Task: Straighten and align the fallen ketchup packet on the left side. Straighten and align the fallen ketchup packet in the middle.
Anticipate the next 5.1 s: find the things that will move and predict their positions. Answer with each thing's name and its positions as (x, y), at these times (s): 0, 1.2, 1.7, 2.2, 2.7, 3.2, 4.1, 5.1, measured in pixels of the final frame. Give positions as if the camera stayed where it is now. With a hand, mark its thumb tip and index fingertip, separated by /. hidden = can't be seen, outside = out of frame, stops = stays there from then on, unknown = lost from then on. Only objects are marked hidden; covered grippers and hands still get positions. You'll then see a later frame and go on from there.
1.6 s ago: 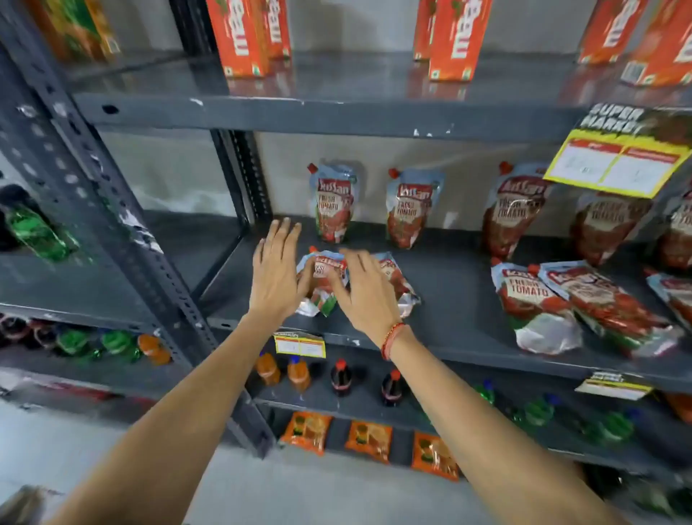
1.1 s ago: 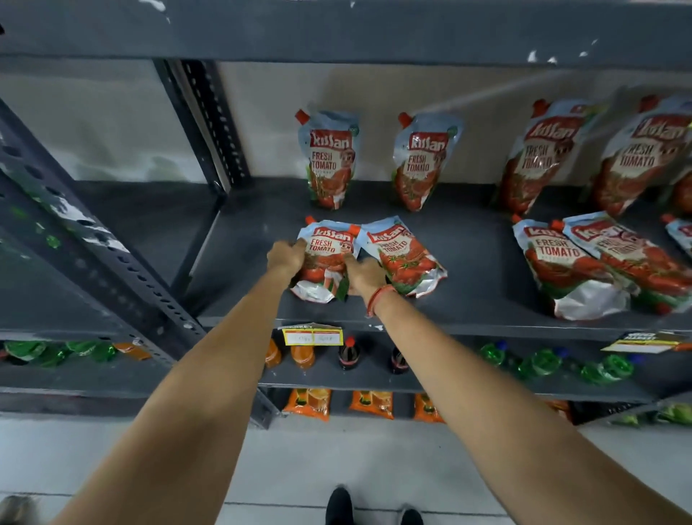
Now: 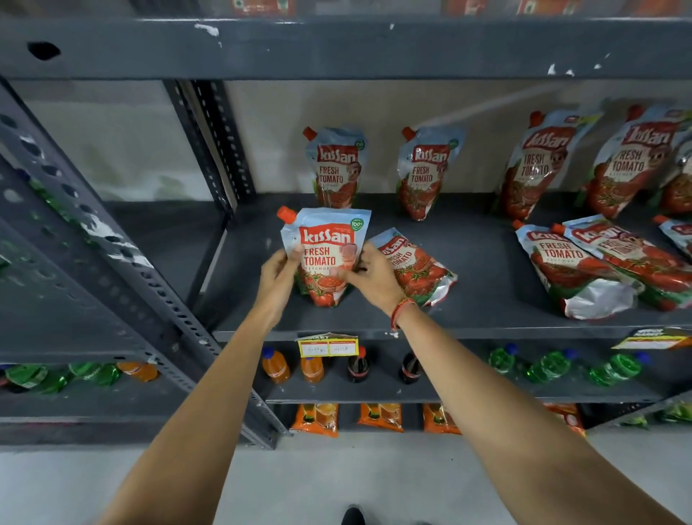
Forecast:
small Kissan ketchup pouch: (415, 268) (406, 275) (421, 245) (413, 251) (409, 257) stops
large Kissan ketchup pouch: (571, 271) (571, 271) (571, 271) (571, 271) (571, 271) (565, 274) (537, 269) (552, 238)
left hand: (302, 247)/(313, 247) (385, 250)/(384, 262) (389, 232)/(404, 236) (389, 267)/(390, 266) (533, 286)/(516, 271) (534, 294)/(528, 286) (530, 242)/(525, 245) (564, 193)/(577, 201)
right hand: (333, 271)/(345, 254) (411, 263)/(420, 275) (424, 266)/(443, 258) (418, 288)/(427, 273) (589, 235)/(590, 233) (592, 273)/(586, 277) (575, 248)/(579, 257) (626, 184)/(621, 190)

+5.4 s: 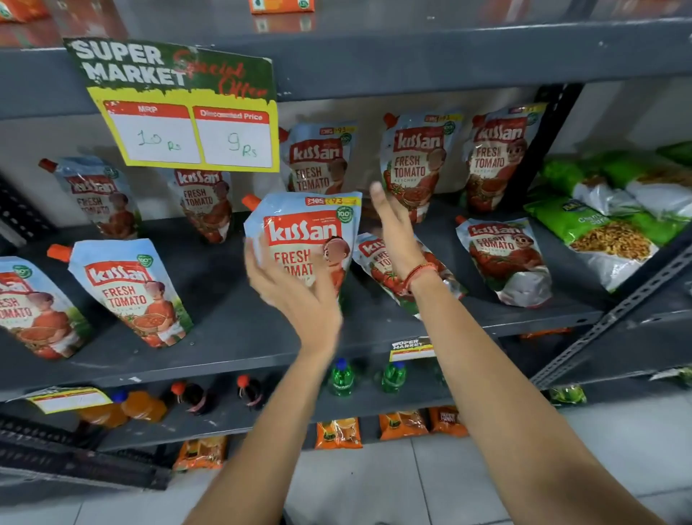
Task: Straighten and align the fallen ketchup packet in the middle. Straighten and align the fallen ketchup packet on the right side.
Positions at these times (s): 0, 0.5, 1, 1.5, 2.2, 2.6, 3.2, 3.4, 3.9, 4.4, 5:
large Kissan ketchup pouch: (306, 245) (299, 260) stops
large Kissan ketchup pouch: (398, 275) (406, 278) (421, 271) (437, 238) (436, 231) stops
large Kissan ketchup pouch: (505, 260) (505, 260) (505, 260) (505, 260) (515, 260) (505, 257) (580, 220) (576, 217) (572, 227) (584, 233) (584, 233)
left hand: (314, 246)/(267, 233) (383, 262)/(359, 264) (388, 236)/(395, 245) (411, 205)/(416, 210) (523, 247)/(506, 228) (491, 222)/(477, 235) (580, 188)/(552, 211) (568, 184)/(548, 212) (548, 290)/(525, 256) (556, 297)/(530, 261) (485, 304)/(481, 289)
right hand: (369, 188)/(364, 193) (416, 271)/(426, 259) (440, 245)/(441, 262) (461, 201)/(454, 201) (533, 230)/(537, 243) (528, 230)/(526, 244) (610, 179)/(596, 193) (614, 179)/(594, 191) (589, 243)/(572, 245) (595, 256)/(578, 259) (567, 295)/(564, 293)

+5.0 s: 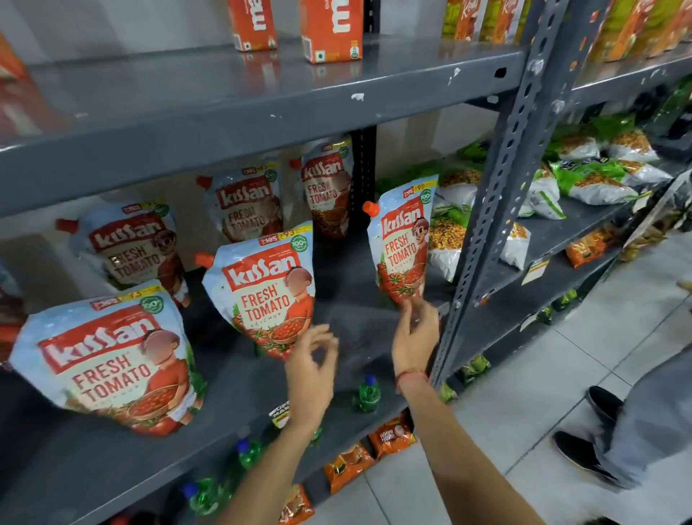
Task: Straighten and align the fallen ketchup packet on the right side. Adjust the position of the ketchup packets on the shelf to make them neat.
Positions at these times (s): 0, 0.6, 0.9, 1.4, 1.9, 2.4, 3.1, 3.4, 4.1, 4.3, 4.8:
large Kissan ketchup pouch: (114, 366) (114, 366) (114, 366) (114, 366) (114, 366) (136, 360) (179, 357) (185, 355) (201, 349) stops
large Kissan ketchup pouch: (266, 292) (268, 297) (293, 299) (302, 296) stops
left hand: (337, 341)/(331, 326) (296, 354)/(263, 327) (317, 358)/(285, 334) (322, 353)/(288, 329) (239, 392)/(225, 373) (153, 432)/(126, 396) (183, 430)/(158, 394) (186, 429)/(162, 391) outside outside outside
right hand: (406, 302)/(405, 301) (278, 343)/(297, 308) (305, 344)/(316, 312) (310, 339)/(322, 311) (305, 359)/(315, 359) (132, 428)/(163, 374) (191, 417)/(212, 373) (177, 424)/(214, 375) outside outside outside

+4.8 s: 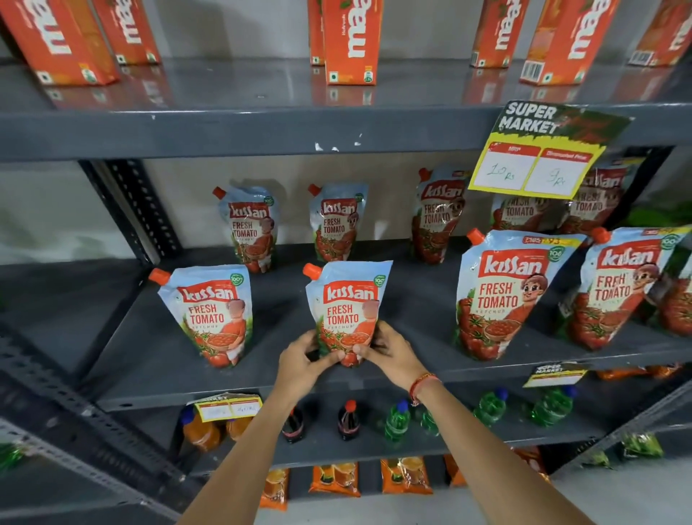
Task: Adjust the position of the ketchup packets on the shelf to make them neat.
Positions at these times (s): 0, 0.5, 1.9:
small Kissan ketchup pouch: (212, 314) (212, 314) (227, 319)
left hand: (345, 354)/(331, 332) (343, 353)/(326, 331) (222, 368)/(206, 346)
right hand: (351, 347)/(358, 324) (349, 347)/(355, 325) (236, 361)/(250, 340)

